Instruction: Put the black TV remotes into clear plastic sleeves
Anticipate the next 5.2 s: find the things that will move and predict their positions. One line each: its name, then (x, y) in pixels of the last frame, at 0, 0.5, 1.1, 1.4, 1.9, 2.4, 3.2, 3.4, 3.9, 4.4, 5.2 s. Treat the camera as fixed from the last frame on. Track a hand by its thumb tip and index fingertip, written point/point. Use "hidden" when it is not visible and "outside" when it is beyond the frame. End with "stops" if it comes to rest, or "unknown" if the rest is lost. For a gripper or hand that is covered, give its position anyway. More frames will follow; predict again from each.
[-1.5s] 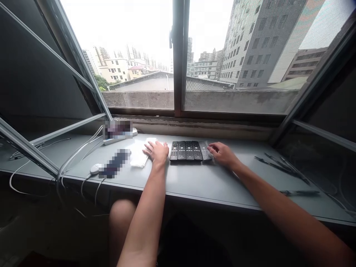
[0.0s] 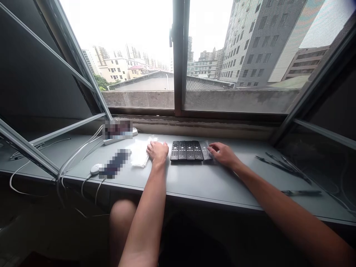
clear plastic sleeve: (144, 151) (175, 129) (179, 134) (178, 137) (173, 136) (174, 137) (178, 139) (177, 139) (175, 138) (174, 139) (175, 143)
left hand: (165, 143)/(158, 142) (175, 131)/(163, 121) (162, 130)/(171, 126) (185, 136)/(187, 136) (176, 134)/(178, 134) (185, 136)/(183, 137) (177, 132)/(181, 134) (178, 134)/(182, 134) (175, 133)/(180, 133) (167, 133)/(171, 130) (157, 137)/(163, 133)
right hand: (209, 148)/(209, 147) (206, 146)/(205, 138) (197, 141)/(193, 140) (199, 145)/(191, 139) (197, 148)/(189, 139) (195, 149)/(189, 140) (193, 152)/(187, 149) (189, 158)/(184, 146) (188, 161)/(185, 142) (188, 164)/(183, 144) (188, 166)/(183, 147)

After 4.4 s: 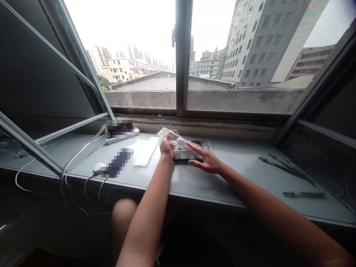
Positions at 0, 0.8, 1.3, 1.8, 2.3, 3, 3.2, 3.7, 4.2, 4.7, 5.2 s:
black TV remote: (199, 151) (199, 151) (199, 151) (199, 151) (199, 151) (199, 151) (199, 151) (199, 151) (198, 149) (198, 148) (201, 137)
left hand: (169, 133)/(172, 130) (159, 136)/(165, 133) (157, 138)/(164, 133) (158, 138)/(163, 132) (157, 139)/(162, 133) (161, 130)/(168, 129) (172, 130)/(175, 128) (170, 133)/(172, 130) stops
right hand: (189, 164)/(185, 144) (190, 166)/(184, 147) (192, 164)/(186, 148) (193, 163)/(186, 148) (196, 160)/(187, 148) (203, 145)/(191, 140) (202, 146)/(191, 140) (198, 148)/(196, 147) (196, 151)/(192, 148) (197, 151)/(196, 143) (201, 141)/(201, 134)

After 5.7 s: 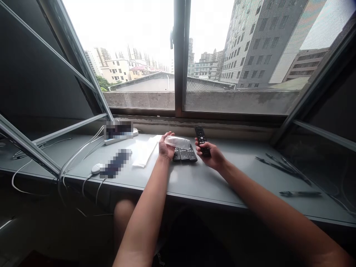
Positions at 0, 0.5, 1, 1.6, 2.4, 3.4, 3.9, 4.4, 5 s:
black TV remote: (202, 141) (202, 144) (201, 143) (199, 146) (201, 145) (200, 148) (201, 140) (199, 143) (202, 144)

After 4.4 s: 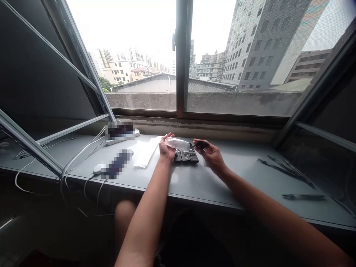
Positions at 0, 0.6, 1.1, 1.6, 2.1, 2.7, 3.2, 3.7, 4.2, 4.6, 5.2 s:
black TV remote: (202, 145) (204, 146) (203, 148) (202, 148) (197, 145) (199, 157) (196, 142) (200, 144) (204, 144) (203, 146) (201, 148)
left hand: (167, 135)/(170, 133) (167, 135)/(170, 133) (167, 135)/(170, 134) (167, 135)/(170, 134) (167, 135)/(170, 133) (167, 135)/(171, 134) (168, 135)/(170, 134) (167, 135)/(171, 134) (167, 135)/(170, 134) (167, 135)/(170, 134) (163, 137)/(164, 137)
right hand: (196, 148)/(195, 142) (205, 142)/(200, 142) (203, 144)/(197, 144) (204, 143)/(197, 143) (198, 148)/(198, 143) (192, 159)/(194, 151) (196, 148)/(195, 145) (202, 143)/(198, 144) (198, 148)/(200, 142) (196, 150)/(196, 145) (202, 143)/(196, 145)

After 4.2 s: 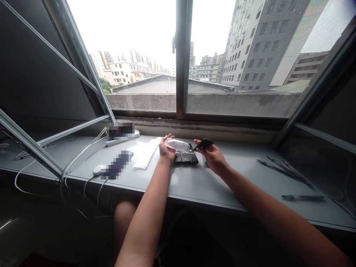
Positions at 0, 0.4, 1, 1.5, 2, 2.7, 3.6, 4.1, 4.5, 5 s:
black TV remote: (204, 145) (202, 147) (201, 149) (200, 144) (200, 144) (195, 148) (190, 155) (190, 154) (190, 151) (188, 151)
clear plastic sleeve: (177, 145) (177, 145) (174, 145) (174, 145) (174, 145) (172, 142) (173, 138) (178, 135) (179, 136) (180, 139)
left hand: (167, 136)/(170, 135) (167, 136)/(170, 135) (163, 138)/(164, 138) (163, 138)/(165, 138) (163, 137)/(165, 137) (158, 139)/(159, 138) (178, 136)/(179, 133) (189, 140)/(190, 137) (184, 136)/(186, 132) (183, 136)/(184, 131)
right hand: (198, 149)/(199, 143) (196, 151)/(195, 146) (201, 144)/(195, 146) (197, 149)/(196, 144) (195, 150)/(194, 145) (196, 148)/(196, 152) (190, 153)/(189, 155) (191, 151)/(188, 154) (187, 155)/(189, 154) (186, 154)/(190, 158)

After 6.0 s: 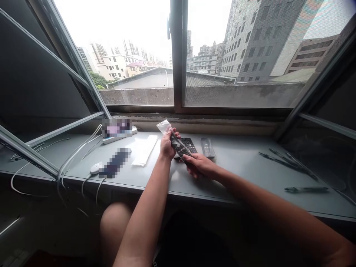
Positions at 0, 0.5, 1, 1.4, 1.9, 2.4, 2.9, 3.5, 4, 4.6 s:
clear plastic sleeve: (174, 140) (176, 138) (172, 143) (178, 141) (177, 146) (178, 145) (178, 147) (181, 147) (179, 146) (181, 143)
left hand: (171, 129)/(171, 125) (173, 129)/(176, 129) (168, 129)/(167, 128) (178, 129)/(180, 127) (171, 129)/(172, 128) (175, 131)/(176, 129) (171, 129)/(173, 127) (178, 130)/(180, 129) (171, 130)/(174, 126) (172, 130)/(176, 126)
right hand: (183, 156)/(184, 162) (184, 154)/(188, 159) (182, 165)/(180, 158) (182, 162)/(184, 158) (185, 163)/(190, 164) (184, 163)/(186, 167) (181, 165)/(185, 167) (182, 161)/(184, 164) (184, 159)/(186, 167) (187, 153)/(187, 161)

